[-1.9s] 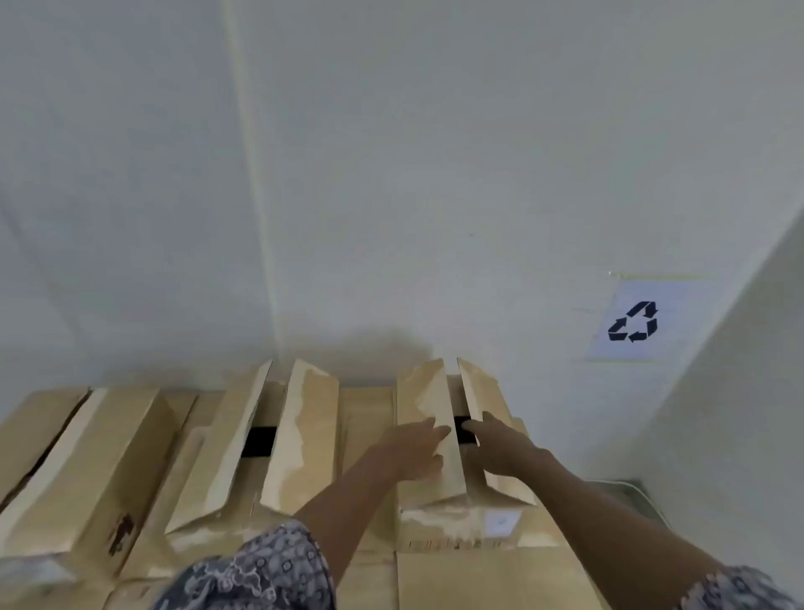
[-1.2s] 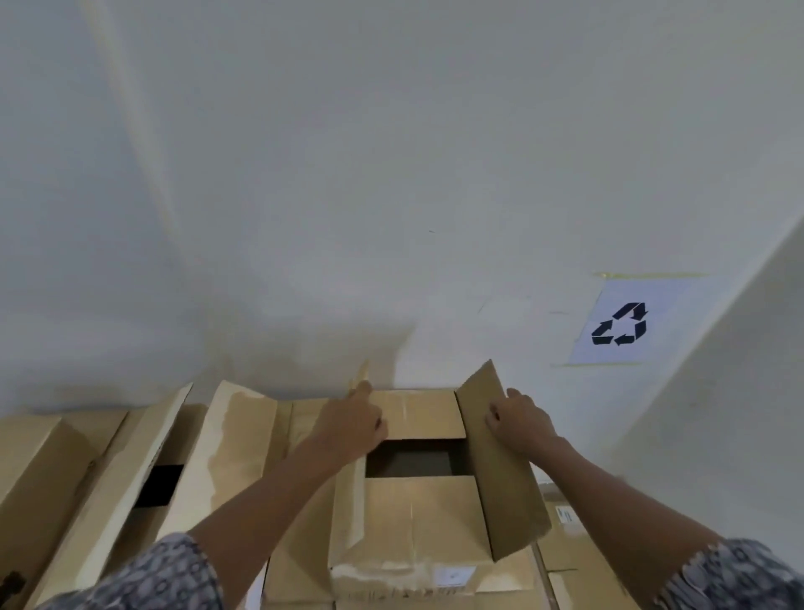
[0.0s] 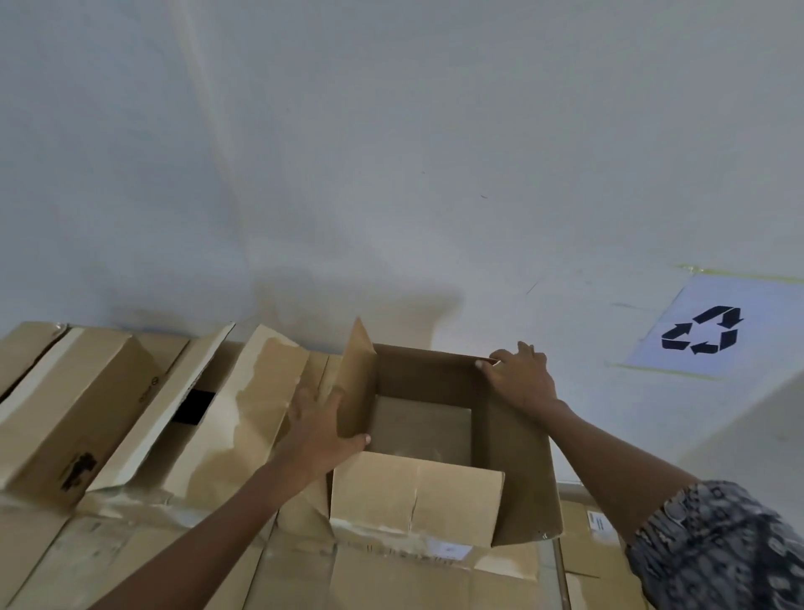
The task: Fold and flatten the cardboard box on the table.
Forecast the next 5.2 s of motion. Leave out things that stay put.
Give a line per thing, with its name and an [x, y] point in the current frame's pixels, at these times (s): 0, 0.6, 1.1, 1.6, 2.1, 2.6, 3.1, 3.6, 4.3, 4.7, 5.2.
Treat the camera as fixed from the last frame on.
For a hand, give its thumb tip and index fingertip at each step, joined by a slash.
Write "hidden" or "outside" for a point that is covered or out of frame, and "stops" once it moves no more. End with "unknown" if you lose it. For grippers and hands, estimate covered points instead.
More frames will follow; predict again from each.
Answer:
brown cardboard box with white labels: [427, 459] [437, 477] [432, 505] [411, 495] [409, 493] [415, 459] [431, 467] [425, 486] [420, 479] [417, 479] [418, 445]
left hand: [370, 437]/[347, 397] [398, 475]/[370, 394] [403, 435]/[373, 380] [371, 395]/[393, 404] [363, 391]/[404, 405] [356, 383]/[375, 388] [376, 422]/[386, 425] [402, 490]/[412, 468] [400, 508]/[404, 437] [406, 495]/[407, 427] [392, 428]/[397, 399]
right hand: [482, 361]/[492, 356] [453, 387]/[460, 358] [425, 408]/[445, 376] [373, 427]/[418, 380] [383, 446]/[383, 388] [441, 365]/[418, 305] [509, 426]/[502, 382] [493, 480]/[518, 438] [426, 475]/[460, 443] [422, 452]/[446, 432] [449, 393]/[457, 373]

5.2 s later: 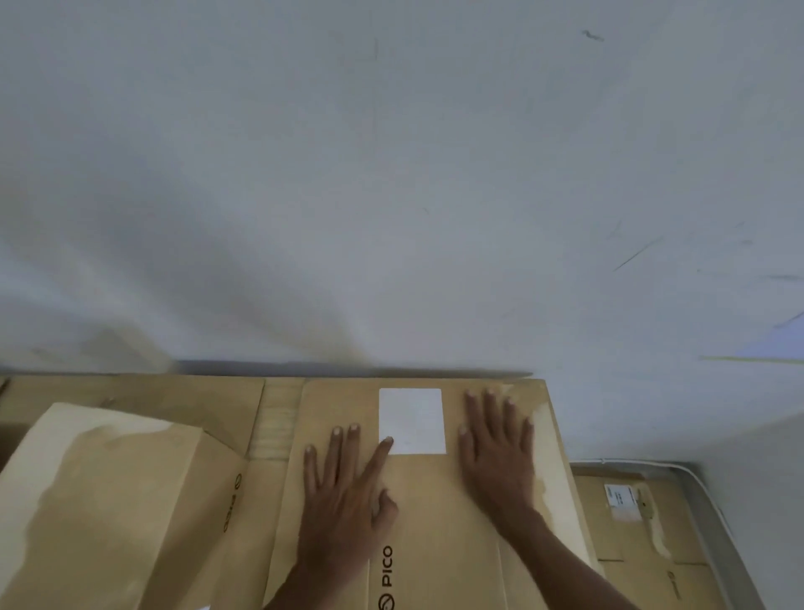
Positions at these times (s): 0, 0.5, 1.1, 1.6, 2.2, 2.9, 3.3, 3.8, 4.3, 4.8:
brown cardboard box with white labels: [427, 535] [411, 522] [414, 520] [428, 593] outside outside outside outside outside outside
left hand: [380, 508]/[384, 450] [374, 446]/[368, 398] [403, 432]/[407, 394] [390, 550]/[379, 492] outside/[420, 605] outside outside outside outside outside
right hand: [467, 432]/[477, 395] [430, 423]/[434, 386] [452, 460]/[465, 418] [452, 460]/[466, 421] outside/[456, 572] outside outside outside outside outside

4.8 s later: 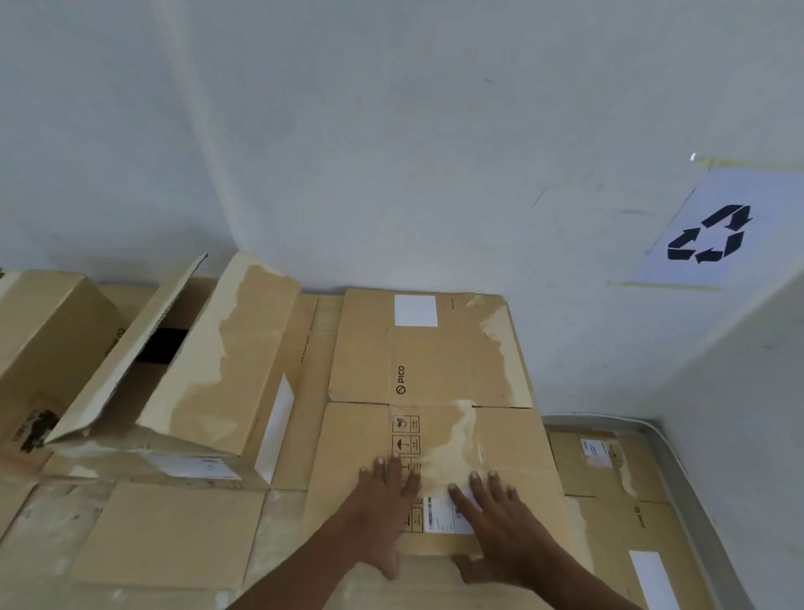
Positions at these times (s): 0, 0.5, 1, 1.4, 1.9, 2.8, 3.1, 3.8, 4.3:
brown cardboard box with white labels: [431, 406] [435, 392] [524, 391] [758, 436] outside [679, 509] [651, 518] [633, 521] [628, 518]
left hand: [395, 565]/[417, 466] [361, 555]/[395, 468] [448, 548]/[486, 467] [707, 599]/[731, 515] [785, 572]/outside [656, 585]/[668, 542] [634, 569]/[648, 545] [629, 602]/[634, 563] [619, 600]/[629, 562]
right hand: [456, 575]/[464, 499] [510, 497]/[463, 446] [623, 472]/[575, 422] outside outside [756, 599]/[712, 547] [701, 569]/[676, 543] [676, 598]/[654, 564] [658, 593]/[644, 556]

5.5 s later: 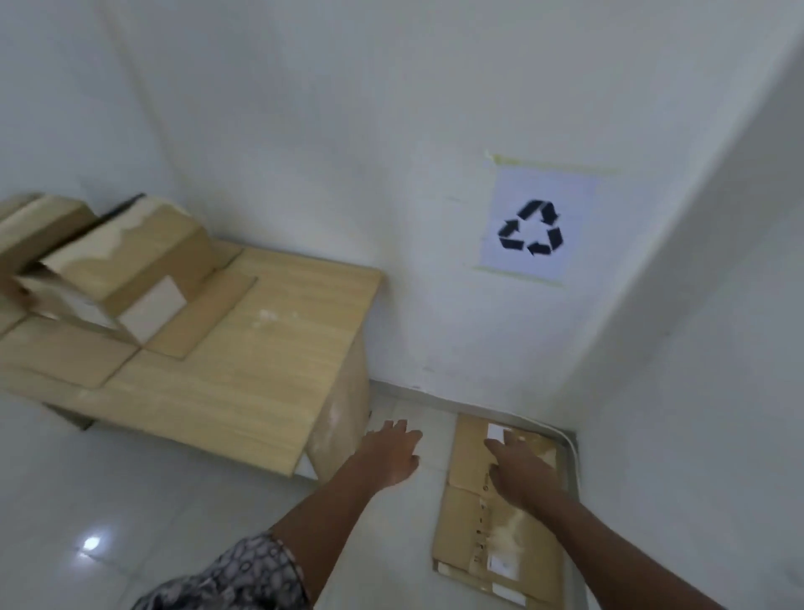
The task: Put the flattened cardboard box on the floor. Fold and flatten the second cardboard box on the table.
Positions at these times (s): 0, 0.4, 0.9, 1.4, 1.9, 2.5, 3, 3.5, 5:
brown cardboard box with white labels: [126, 277] [126, 277] [126, 277] [126, 277] [121, 270] [192, 286] [222, 297] [217, 290] [185, 287]
left hand: [415, 453]/[415, 431] [204, 380]/[213, 366] [63, 295]/[84, 287] [25, 235]/[43, 227] [59, 240]/[75, 226] [100, 231]/[112, 221] [134, 258]/[150, 247] [112, 235]/[123, 249] [133, 217]/[151, 211]
right hand: [495, 463]/[487, 437] [313, 378]/[316, 359] [184, 303]/[189, 290] [110, 248]/[112, 237] [72, 229]/[93, 230] [205, 232]/[217, 226] [245, 265]/[261, 250] [252, 219]/[279, 213] [129, 222]/[164, 182]

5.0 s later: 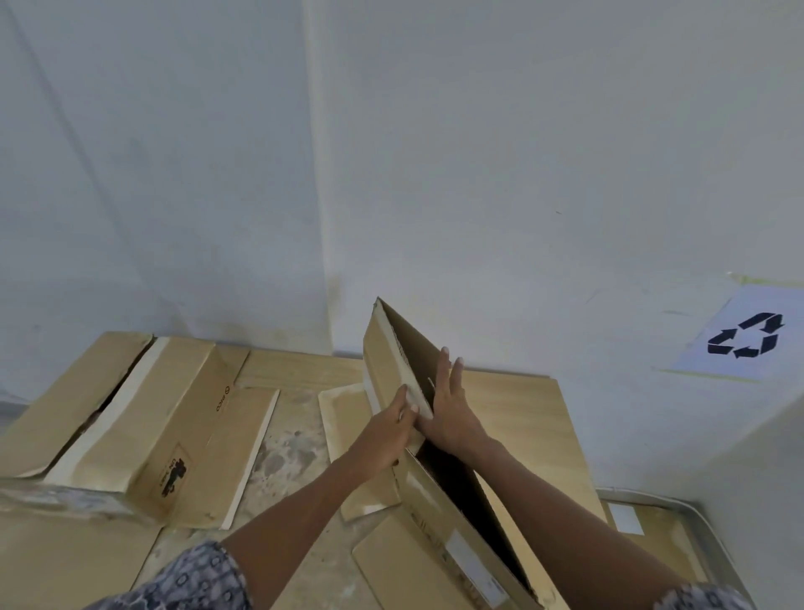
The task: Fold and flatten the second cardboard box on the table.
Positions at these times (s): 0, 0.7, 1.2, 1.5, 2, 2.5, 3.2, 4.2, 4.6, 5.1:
brown cardboard box with white labels: [440, 465] [409, 456] [432, 462] [452, 487] [451, 497] [444, 483] [433, 440] [438, 435] [435, 440] [437, 475]
left hand: [418, 401]/[409, 379] [374, 376]/[379, 356] [413, 418]/[411, 397] [424, 480]/[427, 455] [445, 518]/[440, 468] [453, 479]/[443, 427] [436, 414]/[417, 369] [414, 386]/[403, 367] [412, 386]/[399, 367] [420, 432]/[413, 406]
right hand: [404, 405]/[444, 348] [393, 371]/[376, 334] [495, 399]/[491, 364] [532, 451]/[518, 417] [477, 488]/[486, 446] [449, 460]/[459, 449] [449, 385]/[459, 373] [484, 379]/[488, 364] [459, 415]/[472, 398] [451, 452]/[461, 435]

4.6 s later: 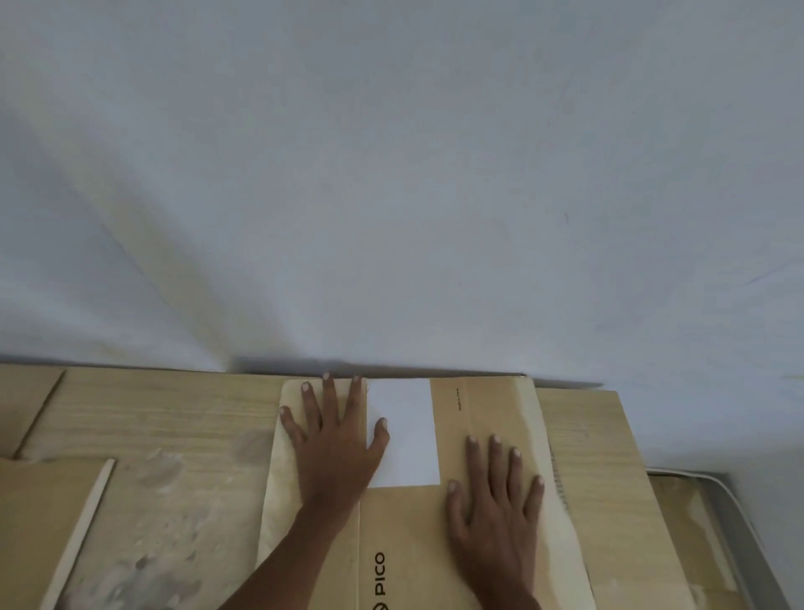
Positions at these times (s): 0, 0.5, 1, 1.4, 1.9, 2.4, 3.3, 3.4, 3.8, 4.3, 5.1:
brown cardboard box with white labels: [415, 535] outside outside outside outside outside outside outside outside outside outside
left hand: [373, 427]/[352, 387] [386, 535]/[374, 477] outside outside outside outside outside outside outside outside outside
right hand: [458, 489]/[481, 446] [447, 586]/[462, 531] outside/[462, 603] outside outside outside outside outside outside outside outside

